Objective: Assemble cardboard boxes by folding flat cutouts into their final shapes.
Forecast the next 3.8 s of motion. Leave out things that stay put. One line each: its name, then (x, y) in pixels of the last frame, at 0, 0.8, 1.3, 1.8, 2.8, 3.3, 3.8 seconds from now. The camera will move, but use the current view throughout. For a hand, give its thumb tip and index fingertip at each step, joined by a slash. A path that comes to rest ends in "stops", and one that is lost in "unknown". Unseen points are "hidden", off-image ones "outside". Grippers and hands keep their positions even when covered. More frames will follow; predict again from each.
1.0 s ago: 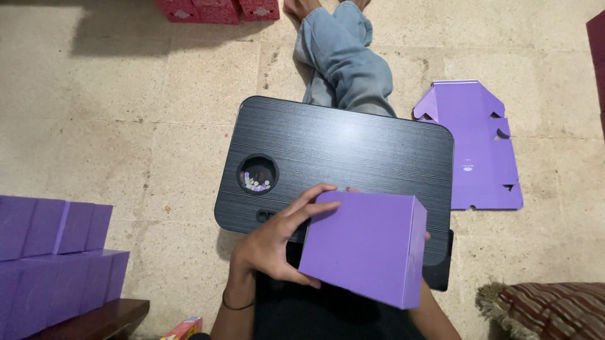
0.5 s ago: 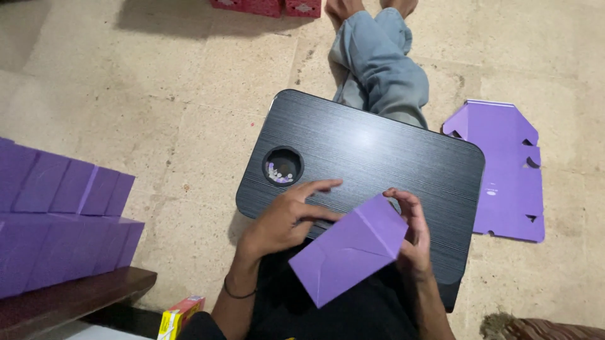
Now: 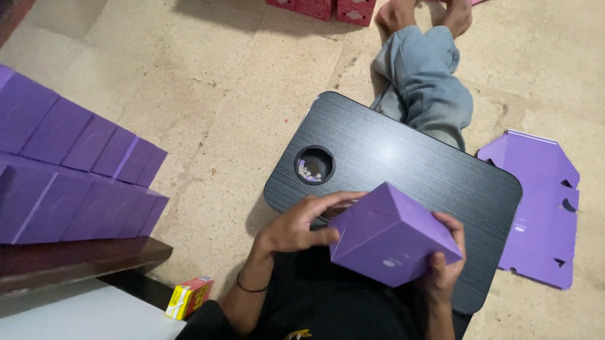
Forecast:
assembled purple cardboard box: (392, 236) outside outside hidden hidden hidden hidden
flat purple cardboard cutout: (534, 208) (534, 208) (534, 208) (534, 208) (572, 238) outside outside
left hand: (347, 240)/(367, 197) outside outside (94, 84)/(69, 110) (308, 171)/(284, 137) (303, 178)/(283, 142) (293, 242)/(346, 255)
right hand: (438, 258)/(438, 219) (507, 237)/(531, 231) (519, 241)/(543, 239) (500, 261)/(527, 260) (481, 267)/(471, 266) (581, 270)/(575, 266) (402, 301)/(400, 297)

